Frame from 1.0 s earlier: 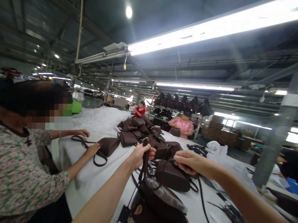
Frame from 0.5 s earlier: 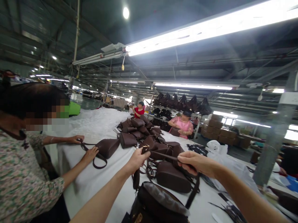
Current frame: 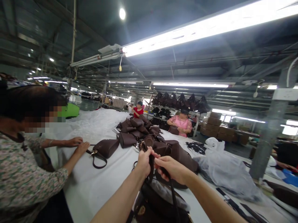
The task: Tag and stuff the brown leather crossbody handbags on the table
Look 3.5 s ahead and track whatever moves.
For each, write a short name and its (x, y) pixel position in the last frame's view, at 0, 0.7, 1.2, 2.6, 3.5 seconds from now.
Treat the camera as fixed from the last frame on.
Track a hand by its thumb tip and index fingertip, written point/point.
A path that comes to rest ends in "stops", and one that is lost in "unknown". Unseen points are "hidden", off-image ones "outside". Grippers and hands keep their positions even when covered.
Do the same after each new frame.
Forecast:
brown leather crossbody handbag with strap and black tag: (161, 203) (160, 204) (159, 214) (169, 207) (166, 203)
left hand: (150, 144)/(148, 150) (158, 152)/(156, 152) (164, 159)/(163, 162) (167, 174)/(160, 174) (164, 173)/(158, 174)
right hand: (154, 159)/(158, 168) (167, 165)/(166, 166) (164, 163)/(167, 171) outside outside

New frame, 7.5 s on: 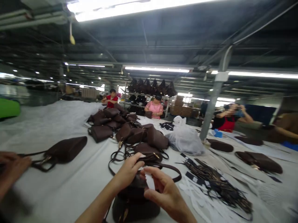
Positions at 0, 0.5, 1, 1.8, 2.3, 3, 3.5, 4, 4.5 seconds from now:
brown leather crossbody handbag with strap and black tag: (135, 201) (138, 202) (138, 202) (139, 206) (142, 205) (142, 202) (139, 198) (141, 200) (140, 196)
white paper wrapping strip: (150, 182) (148, 166) (148, 168) (151, 169) (151, 169) (147, 164) (146, 157) (147, 158) (143, 161)
left hand: (144, 163)/(147, 163) (145, 172)/(148, 165) (146, 170)/(148, 175) (146, 163)/(152, 164) (146, 168)/(155, 161) (143, 164)/(144, 165) (144, 164)/(146, 164) (144, 178)/(155, 168) (139, 170)/(146, 155)
right hand: (143, 189)/(141, 172) (151, 168)/(148, 171) (150, 162)/(146, 164) (148, 163)/(151, 169) (147, 163)/(151, 170) (145, 158)/(145, 160) (149, 143)/(148, 147) unknown

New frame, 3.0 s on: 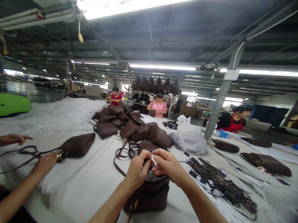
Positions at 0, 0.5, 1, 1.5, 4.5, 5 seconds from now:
brown leather crossbody handbag with strap and black tag: (149, 195) (147, 191) (149, 193) (148, 190) (142, 182) (150, 201)
white paper wrapping strip: (154, 160) (153, 153) (154, 155) (150, 157) hidden hidden
left hand: (150, 160)/(151, 161) (151, 160)/(152, 160) (151, 173)/(162, 165) (146, 165)/(153, 151) (149, 203)/(153, 203) (138, 199)/(138, 194)
right hand: (152, 155)/(152, 156) (156, 140)/(155, 144) unknown

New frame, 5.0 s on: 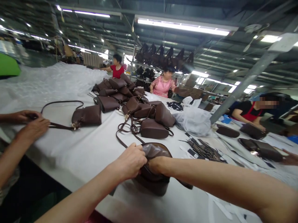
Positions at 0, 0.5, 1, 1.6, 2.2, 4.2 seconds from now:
brown leather crossbody handbag with strap and black tag: (153, 175) (159, 179) (166, 183) (165, 178) (174, 174) (149, 167)
left hand: (141, 172)/(141, 167) (142, 166)/(144, 162) (158, 169)/(162, 159) (155, 153)/(160, 155) (178, 171)/(182, 172) (167, 183)/(167, 182)

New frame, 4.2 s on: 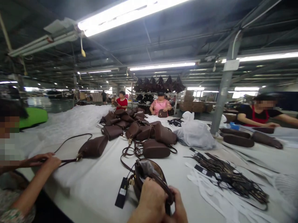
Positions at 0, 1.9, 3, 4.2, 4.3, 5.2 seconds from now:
brown leather crossbody handbag with strap and black tag: (150, 181) (147, 180) (157, 190) (178, 186) (178, 187) (178, 189)
left hand: (166, 195)/(167, 195) (162, 192)/(164, 193) (148, 179)/(153, 172) (181, 202)/(183, 195) (180, 200)/(182, 194) (177, 194)/(183, 188)

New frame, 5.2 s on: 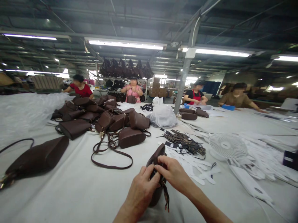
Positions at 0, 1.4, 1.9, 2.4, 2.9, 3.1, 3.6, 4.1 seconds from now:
brown leather crossbody handbag with strap and black tag: (156, 175) (159, 175) (154, 177) (148, 184) (143, 186) (144, 186) (147, 182) (150, 184)
left hand: (156, 180)/(160, 172) (153, 178)/(156, 171) (144, 180)/(149, 167) (143, 182)/(140, 159) (142, 188)/(145, 165) (137, 185)/(145, 164) (147, 187)/(146, 165) (149, 183)/(146, 170)
right hand: (156, 166)/(162, 171) (163, 163)/(163, 161) (161, 156)/(164, 165) (147, 162)/(150, 171) (143, 167)/(150, 179) (144, 167)/(150, 178) (143, 170)/(150, 181) (142, 170)/(146, 180)

